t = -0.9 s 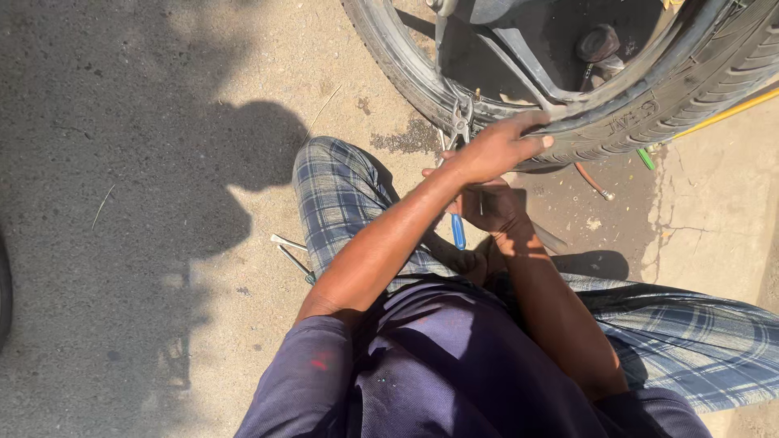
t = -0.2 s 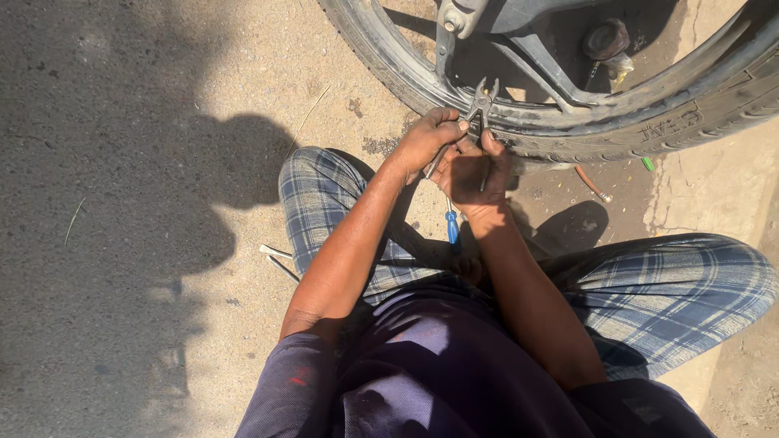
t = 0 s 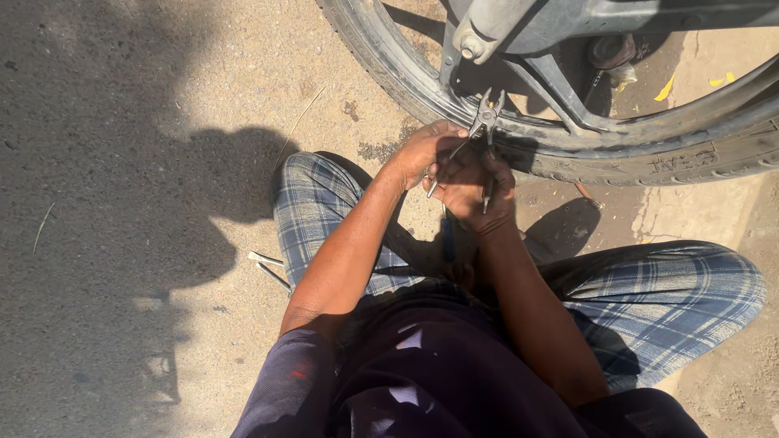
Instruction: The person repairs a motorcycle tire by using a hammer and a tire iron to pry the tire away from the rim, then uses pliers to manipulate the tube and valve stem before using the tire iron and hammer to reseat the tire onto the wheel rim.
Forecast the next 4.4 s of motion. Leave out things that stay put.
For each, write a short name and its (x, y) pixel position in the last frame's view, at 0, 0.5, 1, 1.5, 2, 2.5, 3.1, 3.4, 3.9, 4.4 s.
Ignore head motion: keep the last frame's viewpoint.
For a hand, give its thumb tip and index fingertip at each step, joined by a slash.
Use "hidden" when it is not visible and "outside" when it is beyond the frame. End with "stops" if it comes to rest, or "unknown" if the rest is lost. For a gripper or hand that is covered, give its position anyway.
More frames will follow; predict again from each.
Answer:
metal pliers: (482, 128) (489, 139) (497, 136) (496, 137) (491, 143) (490, 155) (501, 149) (497, 154) (497, 154) (479, 148)
left hand: (468, 132)/(473, 134) (490, 151)/(474, 168) (492, 145)/(489, 155) (494, 145)/(486, 156) (490, 144)/(480, 151) (489, 161)/(487, 176) (518, 165)/(517, 177) (513, 171)/(524, 169) (519, 167)/(526, 175) (500, 159)/(497, 174)
right hand: (494, 156)/(458, 142) (505, 166)/(484, 150) (518, 148)/(491, 138) (512, 150)/(489, 143) (508, 137)/(488, 131) (513, 168)/(467, 171) (526, 181)/(473, 182) (518, 191)/(467, 186) (529, 197)/(481, 187) (490, 192)/(449, 168)

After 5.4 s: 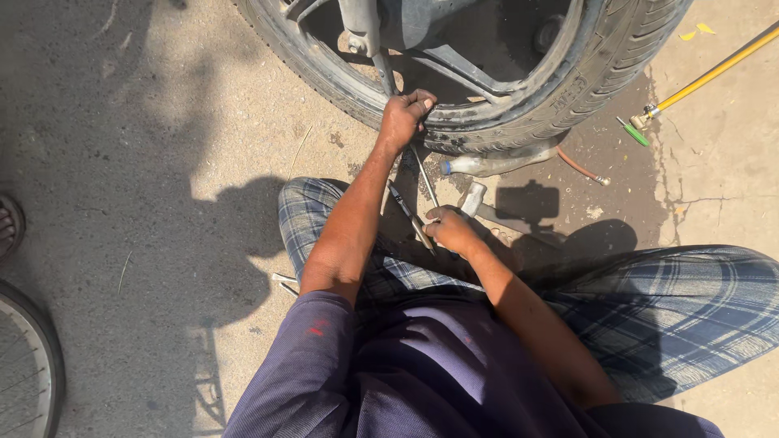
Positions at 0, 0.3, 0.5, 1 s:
left hand: (430, 99)/(435, 102) (411, 89)/(415, 87) (404, 80)/(402, 76) (405, 87)/(400, 82)
right hand: (426, 229)/(427, 217) (437, 189)/(437, 184) (529, 128)/(527, 130) (614, 50)/(615, 59)

